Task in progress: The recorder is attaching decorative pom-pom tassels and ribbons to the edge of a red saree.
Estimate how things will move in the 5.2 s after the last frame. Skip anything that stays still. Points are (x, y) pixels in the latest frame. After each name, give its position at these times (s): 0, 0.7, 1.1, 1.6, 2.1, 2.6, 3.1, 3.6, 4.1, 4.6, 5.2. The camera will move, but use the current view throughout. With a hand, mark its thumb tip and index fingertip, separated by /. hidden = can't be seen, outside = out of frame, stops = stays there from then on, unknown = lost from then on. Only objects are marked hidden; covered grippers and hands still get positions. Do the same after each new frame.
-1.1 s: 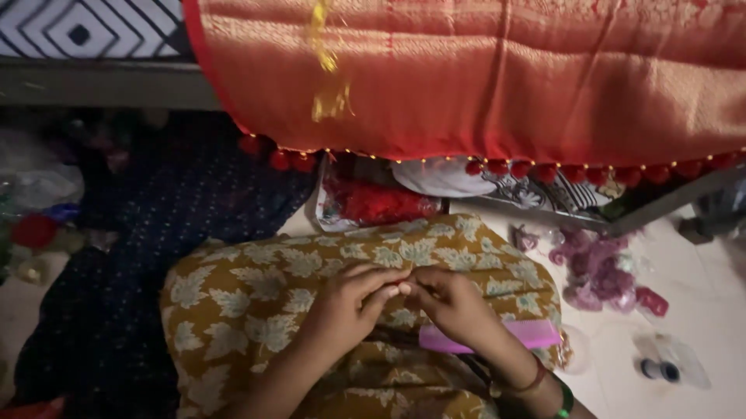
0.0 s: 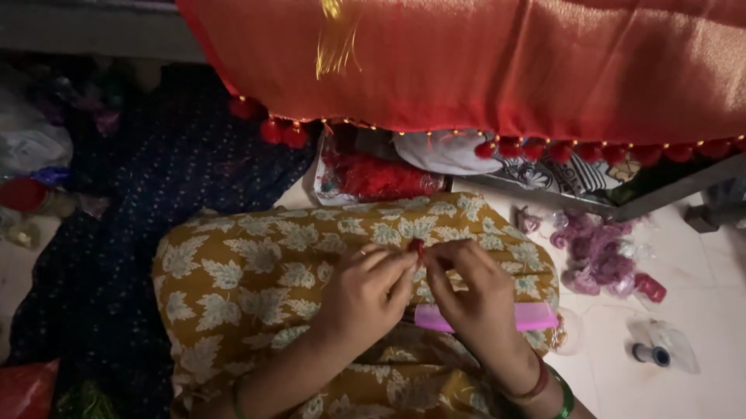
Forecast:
red thread bundle: (417, 248) (419, 270) (422, 270) (427, 270) (421, 271) (422, 266) (457, 266) (450, 262) (442, 259) (431, 253) (431, 266)
left hand: (409, 270)/(410, 255) (412, 267)/(409, 255) (410, 277)/(401, 265) (412, 266)/(410, 256) (416, 276)/(408, 269) (418, 273)/(407, 269) (436, 272)/(435, 258) (437, 273)/(430, 260) (434, 268)/(427, 257) (431, 264)/(435, 261) (431, 271)/(426, 261)
right hand: (432, 263)/(433, 252) (424, 275)/(433, 258) (423, 281)/(429, 268) (442, 268)/(443, 263) (431, 279)/(434, 270) (437, 279)/(435, 264) (467, 267)/(463, 261) (453, 262)/(452, 252) (448, 261)/(452, 253) (441, 259)/(440, 259) (448, 269)/(450, 271)

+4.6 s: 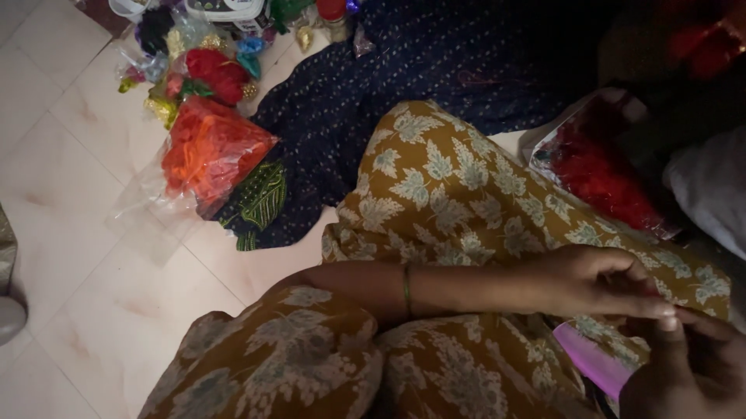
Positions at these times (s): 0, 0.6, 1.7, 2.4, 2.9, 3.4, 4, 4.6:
red thread bundle: (653, 298) (636, 309) (624, 288) (616, 360) (556, 238) (584, 305) (622, 362) (656, 321)
left hand: (649, 308)/(642, 308) (634, 315)/(626, 301) (551, 210)/(541, 228) (598, 324)/(588, 326) (556, 240)/(549, 228) (575, 303)/(564, 292) (605, 366)/(591, 352) (630, 288)/(634, 298)
right hand: (665, 312)/(660, 312) (658, 326)/(662, 330) outside outside outside outside (662, 413)/(696, 382) (720, 360)/(688, 367)

